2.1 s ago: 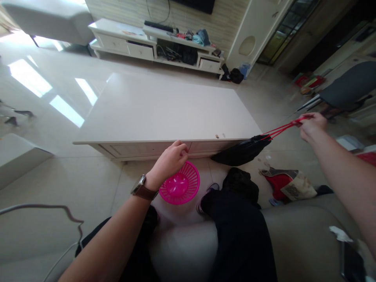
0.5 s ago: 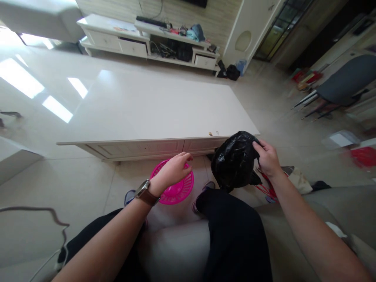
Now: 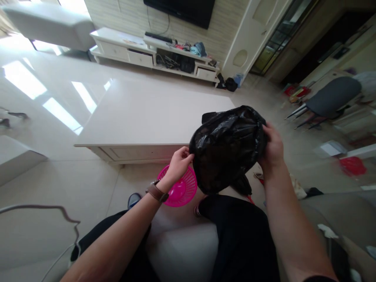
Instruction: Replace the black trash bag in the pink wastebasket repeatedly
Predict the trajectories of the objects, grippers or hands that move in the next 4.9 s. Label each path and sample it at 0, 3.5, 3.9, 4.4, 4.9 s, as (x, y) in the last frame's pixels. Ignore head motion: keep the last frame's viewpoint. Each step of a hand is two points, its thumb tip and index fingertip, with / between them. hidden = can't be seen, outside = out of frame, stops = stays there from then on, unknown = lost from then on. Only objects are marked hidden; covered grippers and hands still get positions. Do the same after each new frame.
open glossy black trash bag: (227, 149) (170, 191) (177, 182) (177, 177) (177, 179)
right hand: (257, 128)/(255, 127) (176, 196)/(176, 192) (189, 182)/(186, 181) (195, 168)/(193, 169) (196, 172)/(191, 171)

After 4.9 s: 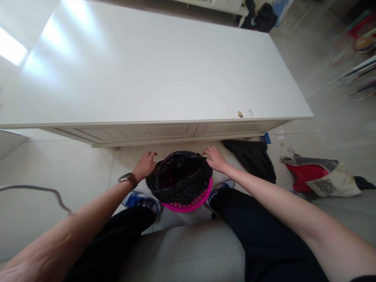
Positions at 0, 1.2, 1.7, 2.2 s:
open glossy black trash bag: (179, 178) (185, 176) (184, 181) (189, 168)
left hand: (156, 165)/(160, 160) (169, 215)/(173, 211) (188, 176)/(188, 174) (180, 165)/(180, 161)
right hand: (207, 161)/(201, 158) (216, 191)/(210, 191) (203, 201)/(197, 194) (213, 169)/(207, 165)

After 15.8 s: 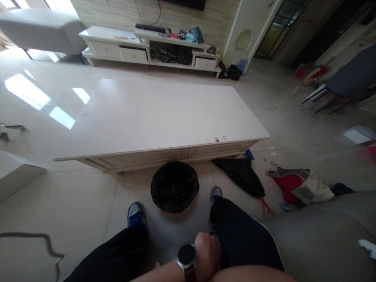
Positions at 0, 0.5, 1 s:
left hand: (216, 257)/(215, 257) (216, 254)/(214, 256) (193, 167)/(196, 169)

